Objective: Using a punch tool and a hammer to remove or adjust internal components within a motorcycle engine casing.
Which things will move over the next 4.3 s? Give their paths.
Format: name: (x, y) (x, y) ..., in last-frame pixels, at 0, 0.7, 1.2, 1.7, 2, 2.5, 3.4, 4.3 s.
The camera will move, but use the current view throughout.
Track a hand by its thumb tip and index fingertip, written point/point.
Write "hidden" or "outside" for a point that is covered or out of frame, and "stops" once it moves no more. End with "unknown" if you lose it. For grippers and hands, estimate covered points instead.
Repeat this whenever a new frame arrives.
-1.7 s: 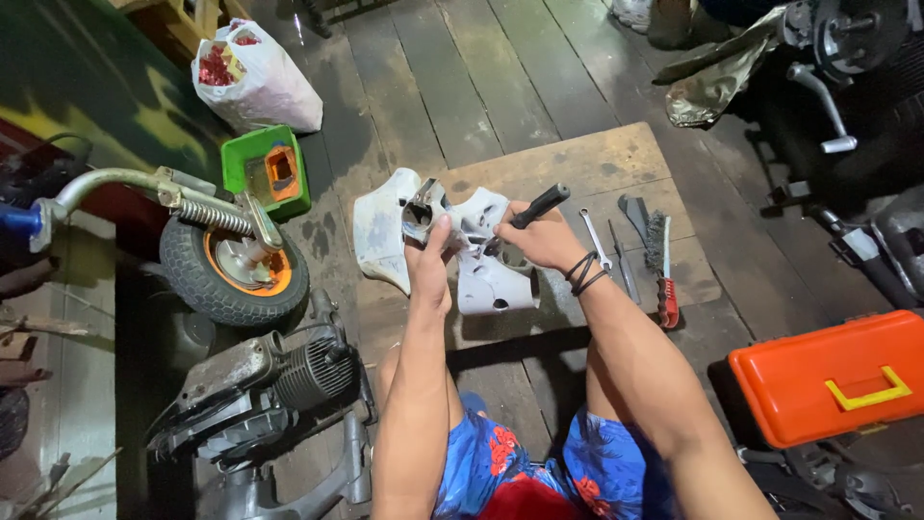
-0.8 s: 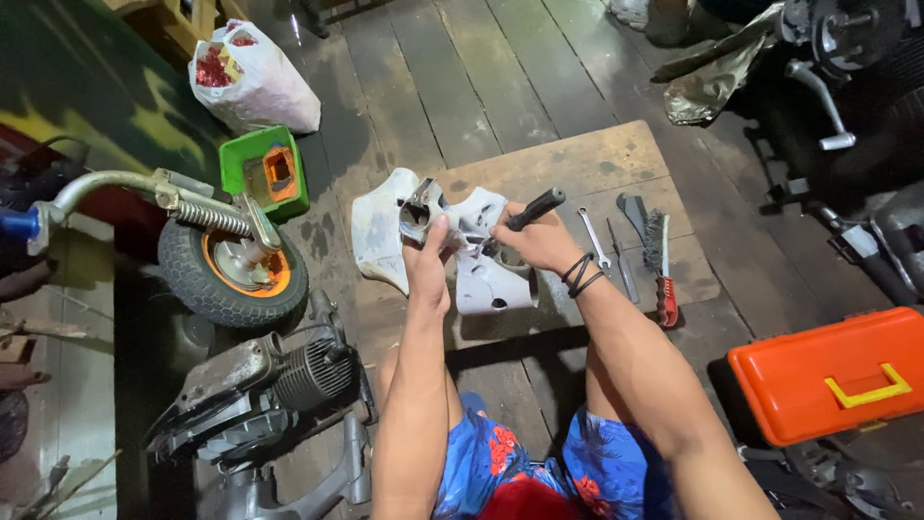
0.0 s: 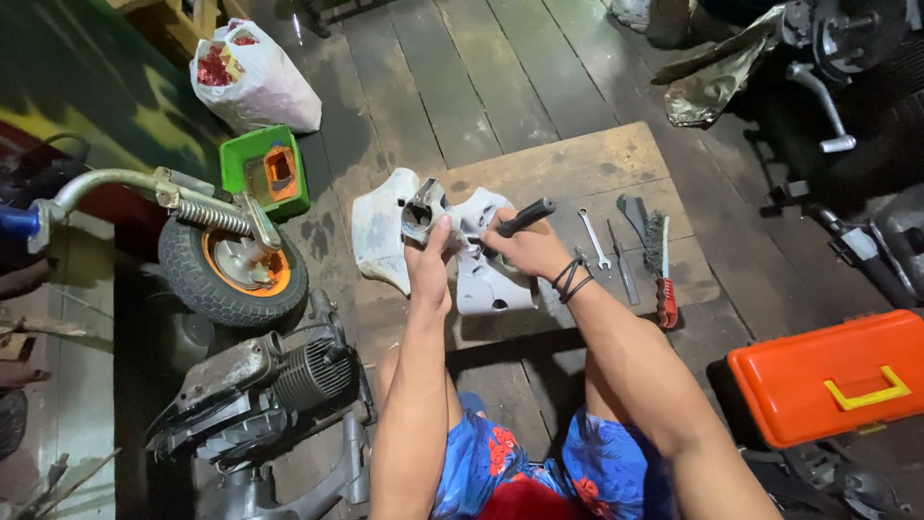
black-handled punch tool: (515, 222) (517, 223) (520, 220) (521, 217) (524, 220) (524, 217) (518, 220) (589, 191)
left hand: (452, 216)/(430, 206) (452, 217)/(429, 203) (456, 216)/(431, 203) (460, 218)/(436, 203) (459, 218)/(436, 204) (456, 219)/(434, 205) (460, 213)/(440, 203) (445, 205)/(415, 188)
right hand: (486, 240)/(497, 244) (489, 240)/(497, 245) (493, 238)/(503, 244) (498, 235)/(504, 241) (503, 238)/(510, 244) (497, 237)/(503, 243) (487, 237)/(495, 243) (556, 182)/(558, 183)

